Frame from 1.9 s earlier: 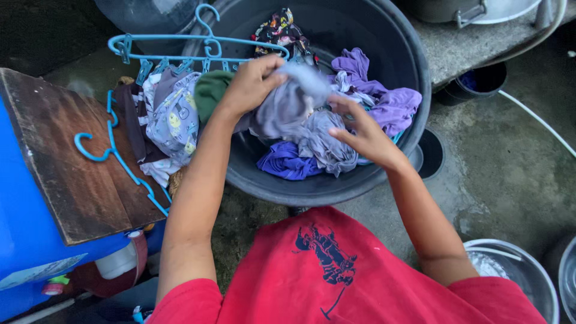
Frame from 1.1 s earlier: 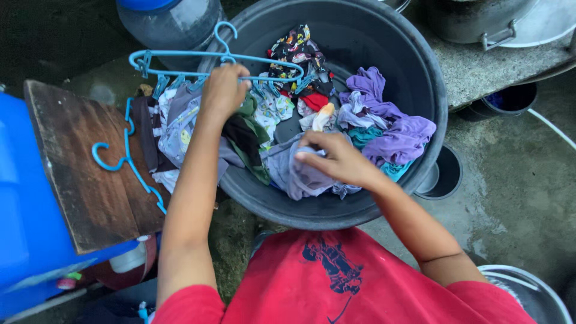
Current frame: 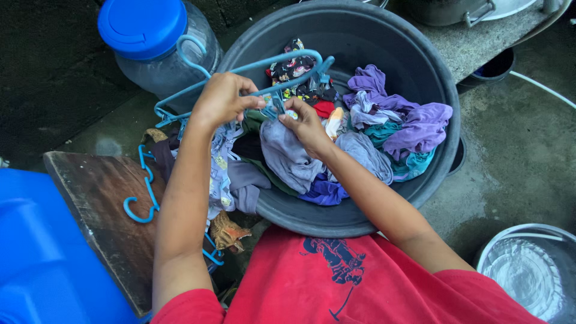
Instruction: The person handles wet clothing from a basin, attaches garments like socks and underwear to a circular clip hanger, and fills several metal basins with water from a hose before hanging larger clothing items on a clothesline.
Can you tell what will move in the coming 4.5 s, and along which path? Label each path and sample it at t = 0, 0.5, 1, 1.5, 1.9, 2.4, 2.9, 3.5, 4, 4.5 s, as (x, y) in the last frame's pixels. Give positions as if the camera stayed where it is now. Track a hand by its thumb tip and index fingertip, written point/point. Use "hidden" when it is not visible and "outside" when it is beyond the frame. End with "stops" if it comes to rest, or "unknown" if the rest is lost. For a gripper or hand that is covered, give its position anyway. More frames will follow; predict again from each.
blue clip hanger with garments: (236, 83) (241, 85) (187, 100) (194, 104) (201, 93) (217, 82) (227, 85) (222, 88) (223, 87) (230, 99)
light grey underwear: (288, 155) (287, 155) (271, 144) stops
white and green printed underwear: (272, 116) (272, 116) (272, 116) (272, 116) (272, 116) (289, 121) (275, 132) (291, 134) stops
black patterned underwear: (299, 72) (299, 72) (299, 72) (299, 72) (299, 72) (299, 72) (299, 72) (297, 70) (358, 33) (382, 121)
left hand: (263, 106)/(256, 103) (268, 112)/(260, 107) (221, 133)/(206, 120) (227, 128)/(221, 106) (234, 116)/(229, 96) (249, 104)/(245, 89) (270, 113)/(259, 82) (274, 95)/(268, 62) (285, 90)/(273, 51) (294, 81)/(288, 73)
right hand: (279, 118)/(282, 113) (280, 118)/(279, 112) (269, 143)/(264, 131) (285, 124)/(284, 121) (292, 132)/(296, 116) (283, 102)/(286, 98) (270, 113)/(273, 106) (315, 91)/(315, 73) (393, 19)/(393, 13) (390, 105)/(389, 87)

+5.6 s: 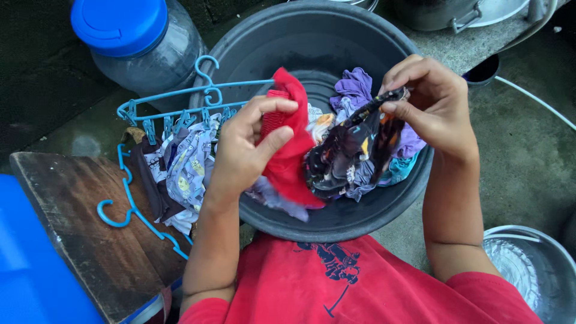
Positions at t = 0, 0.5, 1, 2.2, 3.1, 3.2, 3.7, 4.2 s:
blue clip hanger with garments: (205, 99) (205, 99) (205, 99) (221, 104) (224, 100) (226, 94) (226, 89) (234, 92)
black patterned underwear: (347, 144) (378, 185) (330, 197) (330, 197) (330, 197) (330, 197) (328, 193) (294, 187)
red underwear: (288, 144) (309, 168) (297, 199) (261, 184) (285, 153) stops
left hand: (294, 133)/(291, 108) (343, 191)/(338, 185) (249, 131)/(248, 119) (245, 128)/(244, 124) (236, 133)/(228, 120) (238, 131)/(228, 119) (240, 122)/(228, 114) (246, 127)/(237, 122)
right hand: (381, 105)/(392, 88) (404, 150)/(398, 145) (295, 200)/(289, 182) (260, 150)/(259, 147) (252, 163)/(256, 154) (242, 163)/(239, 153) (266, 186)/(263, 168) (252, 147)/(251, 145)

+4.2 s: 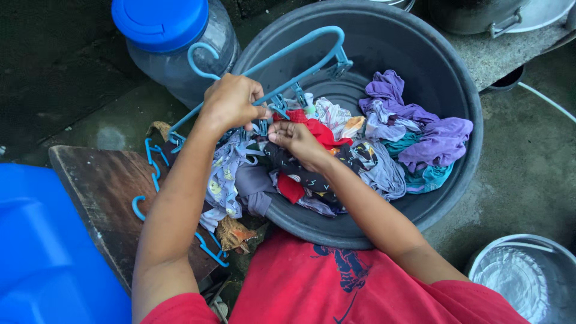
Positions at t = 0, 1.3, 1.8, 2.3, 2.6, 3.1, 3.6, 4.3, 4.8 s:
blue clip hanger with garments: (256, 81) hidden hidden (187, 12) (174, 34) (146, 34) (183, 40) (216, 79) (216, 79)
black patterned underwear: (315, 173) (235, 66) stops
white and orange sock: (353, 126) (353, 126) (353, 126) (329, 91) (318, 103) (301, 123) hidden (505, 140) (417, 162)
white and orange sock: hidden hidden hidden hidden hidden hidden hidden (291, 88) (306, 111)
lilac and mauve garment: (286, 149) (286, 149) (286, 149) (286, 149) (286, 149) (286, 149) (398, 44) (433, 96) (409, 120)
grey-blue garment: (385, 173) (385, 173) (347, 132) (346, 56) stops
right hand: (270, 137)/(269, 135) (333, 100)/(340, 79) (332, 156)/(329, 152) (317, 114)/(309, 108) (309, 112)/(311, 109) (299, 125)/(295, 115) (455, 50)/(474, 22) (477, 138)/(493, 129) (380, 145)/(387, 135)

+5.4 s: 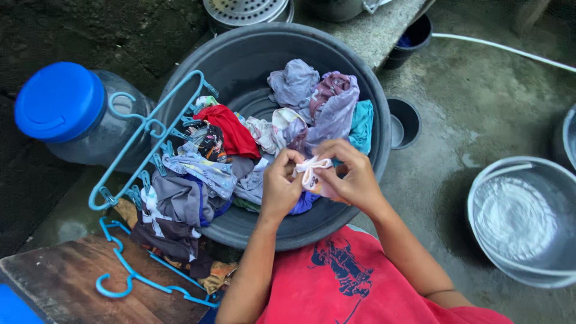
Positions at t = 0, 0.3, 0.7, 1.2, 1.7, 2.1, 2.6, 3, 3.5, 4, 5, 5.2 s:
white and orange sock: (317, 177) (337, 187) (367, 284) outside outside outside outside outside outside outside outside outside
white and orange sock: (309, 173) (328, 181) (364, 277) outside outside outside outside outside outside outside outside outside
left hand: (306, 167)/(300, 162) (319, 173)/(321, 164) (365, 260)/(368, 252) outside outside outside outside outside outside outside outside outside
right hand: (316, 170)/(318, 161) (335, 172)/(339, 164) (377, 271)/(381, 262) outside outside outside outside outside outside outside outside outside

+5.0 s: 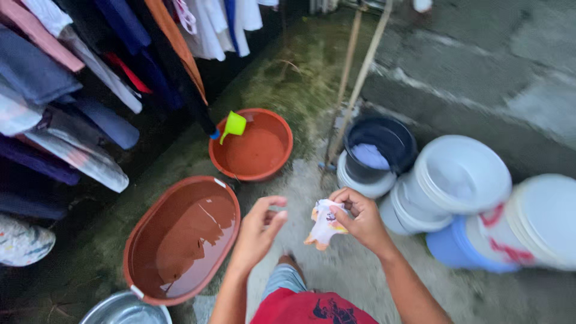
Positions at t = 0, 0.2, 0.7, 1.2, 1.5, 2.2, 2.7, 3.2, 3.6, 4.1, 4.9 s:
white and orange sock: (326, 223) (338, 218) (335, 228) (253, 146) (263, 111) (218, 141) (216, 132) (215, 151) (187, 138) (187, 138) hidden
white and orange sock: (324, 223) (335, 218) (333, 229) (253, 146) (263, 111) (222, 143) (220, 134) (220, 151) (187, 138) (187, 138) hidden
blue clip hanger with garments: hidden hidden hidden (231, 35) (231, 35) (146, 62) (152, 47) (129, 65) (110, 84) hidden hidden
left hand: (286, 215)/(283, 200) (262, 217)/(258, 205) (160, 87)/(134, 75) (211, 85)/(199, 59) (189, 59)/(180, 43) (168, 69)/(174, 51) (182, 58)/(185, 59) (189, 82)/(187, 80) (222, 162)/(179, 151) (300, 268)/(290, 253) outside
right hand: (333, 210)/(335, 207) (343, 196)/(344, 193) (333, 208)/(332, 202) (245, 111)/(246, 105) (251, 91)/(251, 86) (207, 108)/(203, 99) (214, 89)/(218, 85) (213, 94)/(221, 102) (231, 185)/(224, 155) (309, 254)/(298, 251) outside

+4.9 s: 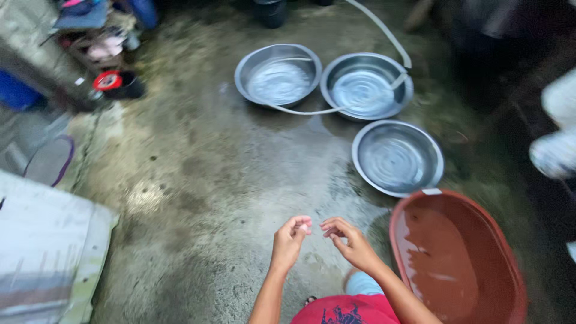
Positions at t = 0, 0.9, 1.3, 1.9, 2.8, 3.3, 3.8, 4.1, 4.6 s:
left hand: (305, 226)/(309, 218) (131, 76)/(137, 76) (120, 10)/(125, 9) outside outside outside outside outside outside
right hand: (331, 237)/(324, 229) (151, 49)/(145, 49) (165, 16)/(161, 16) outside outside outside outside outside outside

